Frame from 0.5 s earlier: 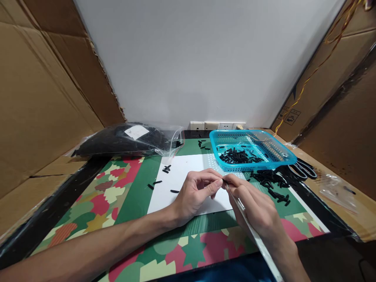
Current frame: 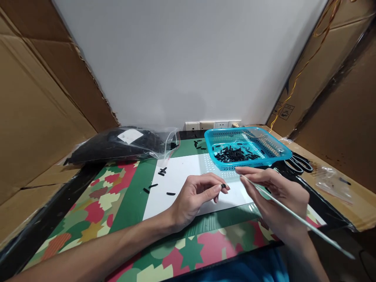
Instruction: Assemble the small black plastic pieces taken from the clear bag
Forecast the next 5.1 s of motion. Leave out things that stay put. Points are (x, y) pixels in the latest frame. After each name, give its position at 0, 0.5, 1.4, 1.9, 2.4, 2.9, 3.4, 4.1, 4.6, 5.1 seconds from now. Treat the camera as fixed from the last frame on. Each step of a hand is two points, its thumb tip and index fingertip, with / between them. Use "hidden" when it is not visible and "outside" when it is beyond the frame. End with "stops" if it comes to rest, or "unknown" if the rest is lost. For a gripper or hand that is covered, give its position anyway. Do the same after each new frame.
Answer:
long white craft knife: (295, 215) (280, 213) (273, 222) (263, 229) (271, 219) (275, 222) (269, 229) (263, 233) (254, 231) (290, 226)
small black plastic piece: (224, 186) (222, 186) (223, 185) (223, 184) (221, 188) (221, 189) (223, 185) (223, 186) (223, 184) (223, 196)
left hand: (224, 187)/(231, 194) (221, 186)/(226, 194) (223, 186)/(226, 194) (222, 186)/(225, 195) (218, 185)/(216, 200) (218, 187)/(216, 197) (221, 184)/(222, 196) (221, 186)/(222, 193) (222, 185)/(220, 195) (217, 197)/(219, 207)
right hand: (242, 182)/(246, 185) (232, 196)/(233, 197) (233, 194)/(234, 200) (232, 192)/(230, 201) (230, 197)/(230, 199) (231, 200)/(232, 202) (232, 194)/(230, 204) (231, 196)/(225, 206) (232, 195)/(224, 195) (238, 203)/(239, 207)

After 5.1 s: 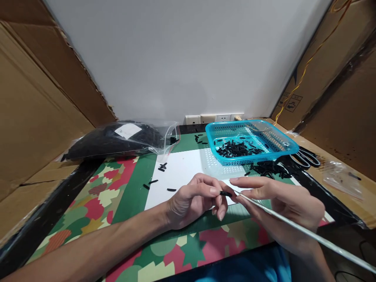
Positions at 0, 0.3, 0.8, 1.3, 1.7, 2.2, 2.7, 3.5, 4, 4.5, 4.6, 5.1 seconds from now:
long white craft knife: (303, 229) (301, 230) (301, 229) (296, 235) (273, 237) (269, 232) (305, 229) (307, 234) (310, 229) (307, 225) (307, 223) (282, 237)
small black plastic piece: (226, 193) (225, 192) (225, 190) (226, 190) (228, 184) (229, 184) (224, 179) (228, 184) (230, 189) (229, 187) (229, 186) (228, 182)
left hand: (219, 195)/(221, 205) (219, 192)/(224, 201) (219, 195)/(224, 202) (223, 195)/(228, 202) (226, 184)/(228, 195) (230, 187)/(231, 198) (232, 187)/(233, 193) (224, 192)/(233, 193) (223, 197)/(235, 200) (222, 195)/(235, 197) (222, 194)/(235, 196) (221, 187)/(233, 190)
right hand: (242, 201)/(243, 206) (239, 203)/(241, 209) (237, 200)/(240, 206) (237, 199)/(235, 206) (239, 193)/(232, 204) (240, 190)/(231, 198) (244, 194)/(246, 198) (244, 198)/(249, 200) (243, 203)/(251, 203) (242, 200)/(247, 199) (241, 199)/(246, 198) (241, 195)/(238, 205)

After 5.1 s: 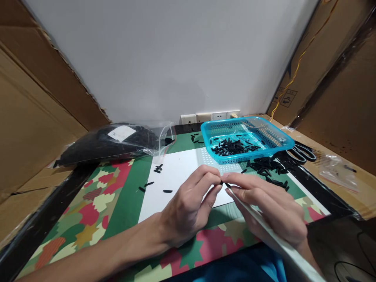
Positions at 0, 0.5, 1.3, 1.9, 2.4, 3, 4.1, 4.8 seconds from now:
long white craft knife: (275, 237) (258, 234) (304, 226) (293, 234) (286, 234) (258, 239) (278, 222) (224, 211)
small black plastic piece: (222, 182) (225, 182) (224, 189) (222, 185) (222, 181) (224, 179) (215, 178) (219, 177)
left hand: (215, 188)/(227, 191) (221, 191)/(230, 195) (221, 196)/(229, 199) (220, 191)/(226, 196) (217, 188)/(224, 192) (225, 189)/(225, 197) (212, 184)/(216, 189) (216, 184)/(217, 189)
right hand: (235, 195)/(232, 206) (237, 202)/(229, 205) (241, 195)/(245, 197) (237, 199)/(235, 204) (239, 193)/(236, 205) (240, 201)/(227, 196) (232, 188)/(232, 194) (231, 181)/(229, 188)

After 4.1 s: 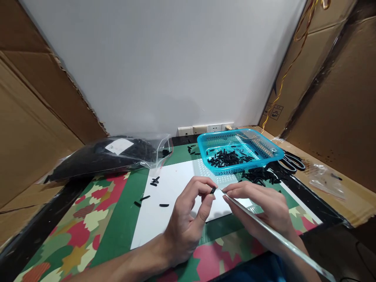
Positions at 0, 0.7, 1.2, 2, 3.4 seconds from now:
long white craft knife: (273, 233) (223, 226) hidden hidden hidden
small black plastic piece: (213, 190) (216, 190) (219, 189) (217, 192) (218, 198)
left hand: (210, 197)/(214, 201) (214, 196)/(215, 202) (219, 193)/(219, 201) (213, 188)/(212, 208) (213, 192)/(214, 212)
right hand: (229, 200)/(229, 206) (229, 193)/(227, 200) (228, 191)/(219, 177) (237, 189)/(234, 193) (223, 196)/(220, 192)

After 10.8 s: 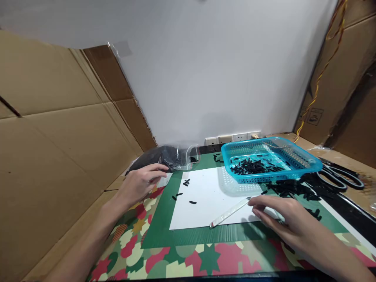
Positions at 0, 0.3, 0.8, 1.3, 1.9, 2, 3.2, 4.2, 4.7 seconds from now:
white paper label: (164, 179) (141, 185) (140, 186) (149, 184) (149, 186) (150, 186) (144, 187) (143, 187) (141, 186)
left hand: (160, 177)/(168, 179) (134, 182)/(143, 183) (139, 192)/(140, 192) (142, 182)/(143, 185) (141, 185)/(144, 189) (142, 185)/(144, 189) (135, 187)/(139, 190) (132, 187)/(135, 191) (129, 185)/(134, 188)
right hand: (257, 209)/(250, 213) (253, 209)/(246, 213) (252, 213)/(245, 215) (252, 214)/(244, 212) (250, 216)/(245, 213) (250, 216)/(245, 212) (248, 217)/(245, 214) (251, 216)/(247, 213) (251, 215)/(248, 217)

